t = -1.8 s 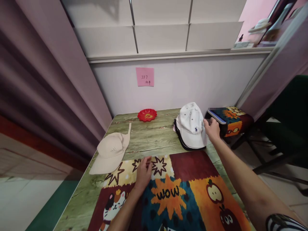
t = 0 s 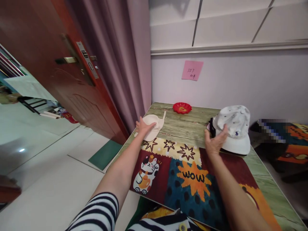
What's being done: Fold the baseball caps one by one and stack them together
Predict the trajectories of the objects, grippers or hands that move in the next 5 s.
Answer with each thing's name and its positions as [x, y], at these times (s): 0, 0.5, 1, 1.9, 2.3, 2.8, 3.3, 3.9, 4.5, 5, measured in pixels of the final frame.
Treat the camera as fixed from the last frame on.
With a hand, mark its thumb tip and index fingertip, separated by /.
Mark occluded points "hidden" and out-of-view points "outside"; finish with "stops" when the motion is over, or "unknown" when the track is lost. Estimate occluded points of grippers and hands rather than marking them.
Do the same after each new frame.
beige baseball cap: [151, 126] [153, 125] [164, 128] [188, 134] [182, 137] [184, 142] [188, 141] [185, 142] [183, 141] [181, 142]
left hand: [156, 124]/[140, 117] [155, 126]/[146, 118] [160, 124]/[160, 123] [184, 119]/[180, 123] [174, 132]/[172, 131] [184, 142]/[186, 137] [184, 132]/[181, 129] [184, 130]/[180, 128] [185, 129]/[180, 131] [180, 130]/[176, 131]
right hand: [206, 131]/[226, 125] [186, 134]/[192, 129] [181, 132]/[180, 134] [200, 128]/[198, 125] [197, 128]/[195, 126] [194, 133]/[193, 133] [210, 123]/[203, 125] [188, 132]/[187, 135] [187, 128]/[185, 132] [186, 132]/[185, 136]

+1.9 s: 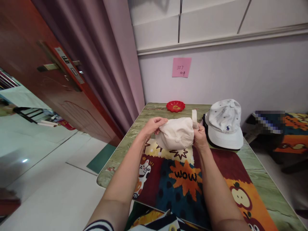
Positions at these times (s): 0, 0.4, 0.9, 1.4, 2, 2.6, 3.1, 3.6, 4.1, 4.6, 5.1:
beige baseball cap: [176, 133] [171, 137] [174, 142] [176, 141] [173, 142] [171, 142] stops
left hand: [169, 119]/[167, 123] [163, 133]/[161, 131] [174, 142]/[176, 137] [171, 133]/[169, 129] [171, 130]/[167, 128] [170, 129]/[166, 131] [166, 130]/[163, 131] [167, 130]/[163, 131] [167, 130]/[164, 132] [170, 132]/[167, 133] [169, 134]/[167, 134]
right hand: [187, 127]/[185, 124] [185, 127]/[183, 125] [180, 133]/[180, 132] [194, 121]/[189, 124] [174, 132]/[175, 135] [173, 128]/[172, 132] [173, 132]/[173, 136] [173, 132]/[173, 136] [174, 133]/[174, 137] [172, 134]/[172, 138] [176, 134]/[176, 137]

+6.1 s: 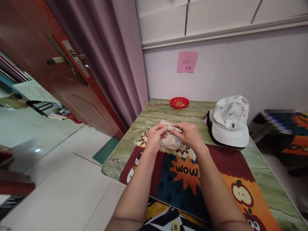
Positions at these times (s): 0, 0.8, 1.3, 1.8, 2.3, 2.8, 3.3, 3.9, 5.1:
beige baseball cap: [170, 138] [169, 137] [172, 133] [173, 136] [172, 136] [173, 136] [177, 141] [179, 136] [229, 113]
left hand: [169, 127]/[167, 126] [173, 129]/[173, 130] [170, 126]/[168, 127] [175, 130]/[174, 131] [171, 129]/[169, 130] [164, 135]/[168, 128] [163, 122]/[165, 122] [159, 131]/[162, 127] [169, 142]/[169, 142]
right hand: [172, 131]/[171, 127] [177, 129]/[176, 132] [182, 126]/[183, 131] [178, 129]/[179, 133] [183, 137]/[181, 132] [184, 140]/[181, 137] [200, 124]/[190, 124] [199, 112]/[187, 113] [244, 127]/[247, 130]

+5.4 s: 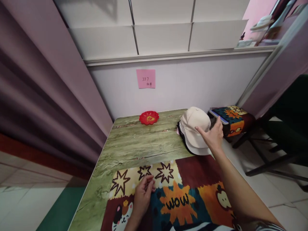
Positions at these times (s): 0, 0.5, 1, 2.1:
left hand: [154, 180]/[153, 178] [155, 180]/[154, 178] [159, 174]/[158, 167] [150, 145]/[145, 131]
right hand: [197, 128]/[220, 117] [190, 131]/[212, 122] [171, 165]/[169, 161] [164, 138]/[167, 120]

